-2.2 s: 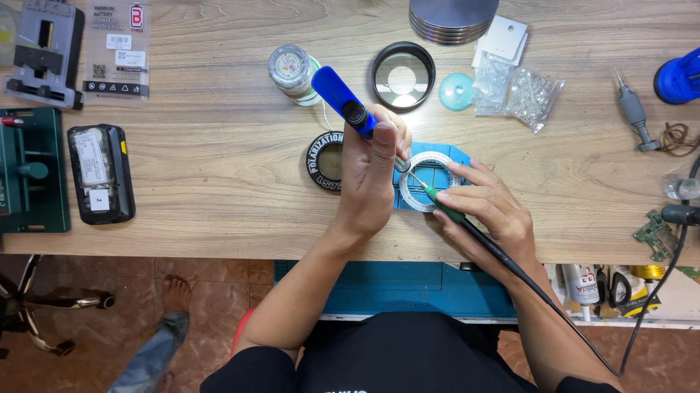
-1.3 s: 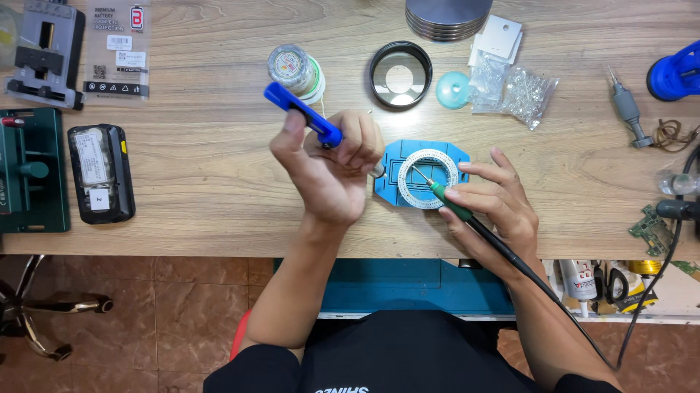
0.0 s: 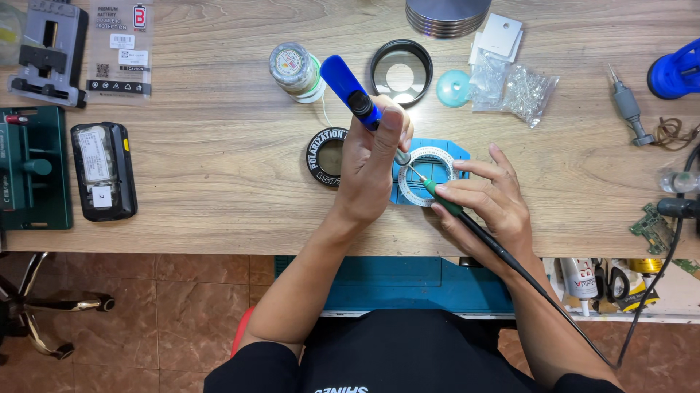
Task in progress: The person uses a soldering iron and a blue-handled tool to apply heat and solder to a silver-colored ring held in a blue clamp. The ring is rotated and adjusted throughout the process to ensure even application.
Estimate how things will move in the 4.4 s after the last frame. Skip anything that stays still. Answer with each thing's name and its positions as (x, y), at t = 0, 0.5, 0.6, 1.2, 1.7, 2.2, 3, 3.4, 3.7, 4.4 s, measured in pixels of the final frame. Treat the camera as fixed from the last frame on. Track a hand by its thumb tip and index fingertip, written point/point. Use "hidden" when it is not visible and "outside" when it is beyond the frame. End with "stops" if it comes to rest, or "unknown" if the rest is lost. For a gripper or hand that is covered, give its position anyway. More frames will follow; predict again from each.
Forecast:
blue desoldering pump: (366, 112) (372, 111) (361, 111) (364, 228) (339, 173) (340, 103) (358, 99) (366, 101) (349, 104) (347, 133)
left hand: (393, 114)/(401, 129) (398, 113)/(406, 130) (361, 114)/(392, 131) (334, 204)/(364, 258) (300, 158)/(356, 197) (330, 95)/(371, 114) (363, 99)/(392, 119) (387, 101)/(397, 119) (359, 99)/(386, 119) (326, 112)/(361, 162)

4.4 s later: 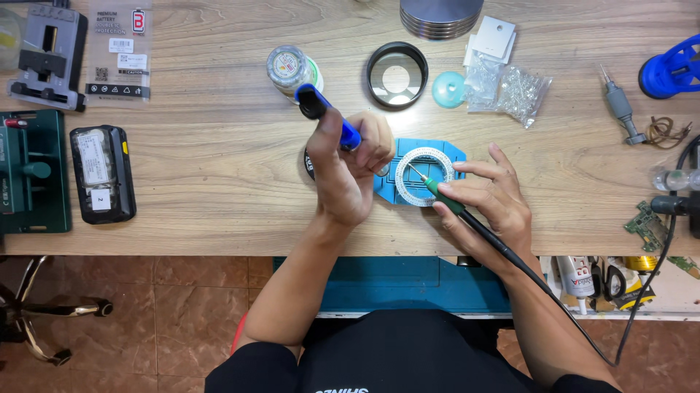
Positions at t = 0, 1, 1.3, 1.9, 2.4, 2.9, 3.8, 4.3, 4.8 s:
blue desoldering pump: (345, 133) (355, 114) (361, 113) (350, 114) (352, 115) (356, 117) (347, 117) (355, 120) (361, 120)
green and black soldering iron: (463, 212) (459, 211) (460, 210) (481, 193) (474, 189) (472, 185) (472, 194) stops
left hand: (324, 112)/(359, 161) (333, 102)/(378, 136) (345, 102)/(385, 133) (333, 103)/(376, 135) (335, 104)/(377, 137) (340, 106)/(382, 135) (330, 107)/(374, 137) (339, 109)/(381, 139) (354, 116)/(392, 140)
right hand: (435, 201)/(440, 188) (432, 200)/(436, 185) (433, 199)/(436, 184) (444, 188)/(452, 170) (442, 182)/(452, 172) (441, 178)/(451, 172) (442, 185)/(452, 175) stops

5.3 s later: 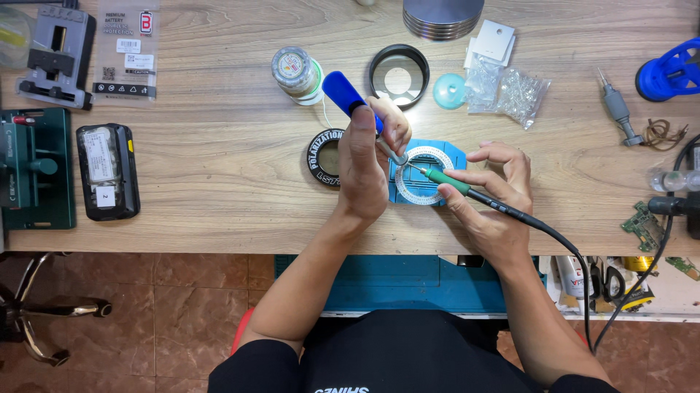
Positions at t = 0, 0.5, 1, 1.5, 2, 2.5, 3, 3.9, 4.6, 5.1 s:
blue desoldering pump: (367, 118) (370, 115) (331, 114) (296, 161) (308, 127) (329, 119) (345, 100) (361, 100) (368, 100) (375, 100)
green and black soldering iron: (469, 192) (470, 191) (486, 193) (459, 234) (465, 208) (460, 169) (469, 213) (468, 205) (472, 198) (472, 199)
left hand: (360, 113)/(395, 138) (399, 118)/(401, 134) (337, 116)/(367, 128) (228, 162)/(314, 187) (277, 114)/(330, 144) (336, 125)/(356, 128) (369, 101)/(377, 100) (385, 101)/(394, 101) (393, 102)/(397, 103) (399, 103)/(400, 101)
right hand: (441, 185)/(450, 171) (442, 184)/(450, 171) (453, 185)/(463, 170) (441, 234)/(440, 216) (444, 209)/(445, 192) (407, 210)/(435, 163) (456, 214)/(460, 199) (452, 205)/(452, 188) (456, 201)/(454, 182) (456, 203)/(454, 182)

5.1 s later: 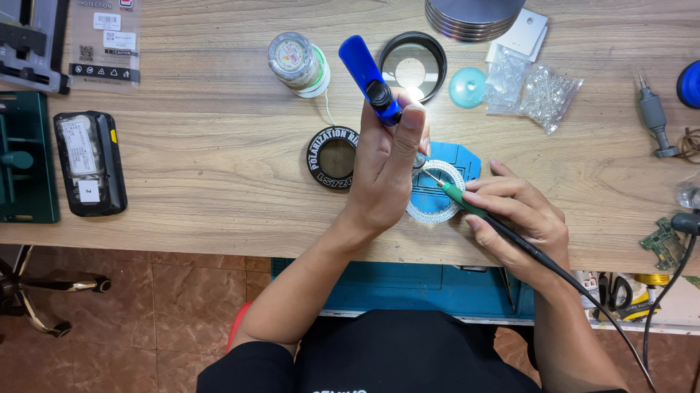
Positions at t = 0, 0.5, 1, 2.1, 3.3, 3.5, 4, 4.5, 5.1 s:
blue desoldering pump: (385, 106) (374, 108) (333, 139) (365, 102) (334, 137) (335, 140) (337, 112) (359, 107) (366, 106)
green and black soldering iron: (486, 216) (488, 218) (488, 223) (482, 219) (503, 225) (491, 228) (482, 219) stops
left hand: (413, 114)/(414, 108) (401, 114)/(406, 119) (277, 114)/(344, 173) (379, 99)/(396, 134) (270, 136)/(353, 170) (301, 122)/(345, 171) (314, 111)/(367, 135) (354, 102)/(385, 130) (363, 99)/(392, 129)
right hand: (468, 218)/(468, 197) (470, 219)/(469, 199) (471, 223)/(472, 206) (465, 219)/(464, 198) (487, 225)/(490, 208) (475, 227)/(475, 212) (466, 220)/(468, 205) (465, 218)/(464, 199) (465, 213)/(465, 193)

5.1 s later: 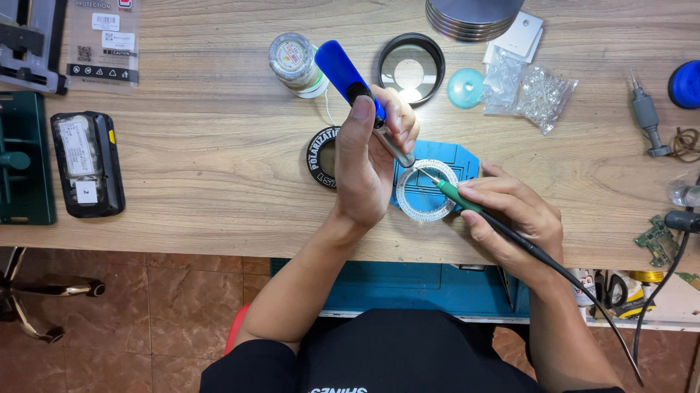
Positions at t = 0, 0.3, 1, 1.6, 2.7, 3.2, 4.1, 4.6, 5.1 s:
blue desoldering pump: (369, 106) (367, 106) (367, 107) (360, 109) (369, 111) (374, 112) (320, 114) (367, 79) (380, 83)
green and black soldering iron: (482, 214) (481, 215) (484, 213) (492, 209) (483, 211) (482, 213) (505, 220) (474, 223) (472, 218)
left hand: (366, 99)/(394, 128) (359, 98)/(396, 124) (360, 98)/(397, 124) (354, 101)/(386, 129) (361, 104)/(398, 129) (370, 109)/(408, 133) (237, 101)/(333, 145) (360, 44)/(373, 117) (373, 63)/(398, 110)
right hand: (465, 212)/(465, 193) (462, 213)/(463, 195) (464, 211)/(466, 193) (468, 213)/(477, 186) (456, 205)/(466, 195) (458, 205)/(465, 194) (485, 218)/(496, 200) (457, 219)/(461, 203) (455, 216)/(457, 199)

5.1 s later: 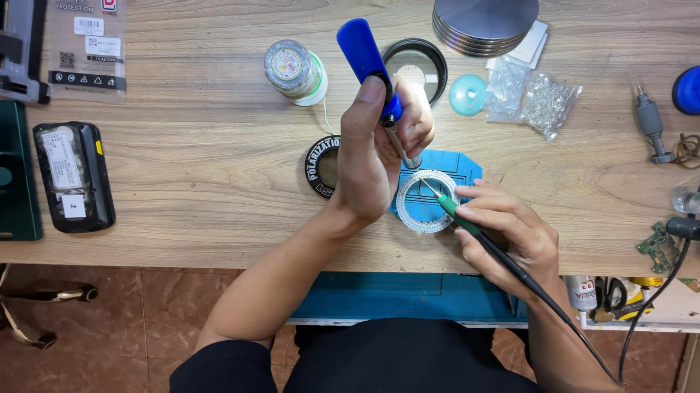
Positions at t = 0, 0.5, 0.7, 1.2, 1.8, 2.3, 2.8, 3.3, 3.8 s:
blue desoldering pump: (386, 103) (403, 104) (406, 104) (417, 101) (410, 105) (421, 109) (338, 96) (302, 153) (336, 119)
green and black soldering iron: (478, 233) (486, 221) (488, 221) (487, 223) (489, 225) (489, 226) (528, 233) (477, 260) (468, 240)
left hand: (379, 83)/(404, 129) (403, 83)/(416, 135) (409, 85)/(419, 137) (430, 99)/(426, 146) (444, 108)/(440, 142) (452, 117)/(450, 134) (355, 107)/(377, 134) (244, 133)/(313, 181) (325, 115)/(364, 142)
right hand: (460, 230)/(462, 214) (467, 221)/(465, 204) (467, 221)/(464, 203) (467, 222)/(464, 203) (465, 224)/(466, 207) (464, 225)/(467, 206) (508, 230)/(510, 210) (455, 252)/(471, 237) (451, 236)/(461, 221)

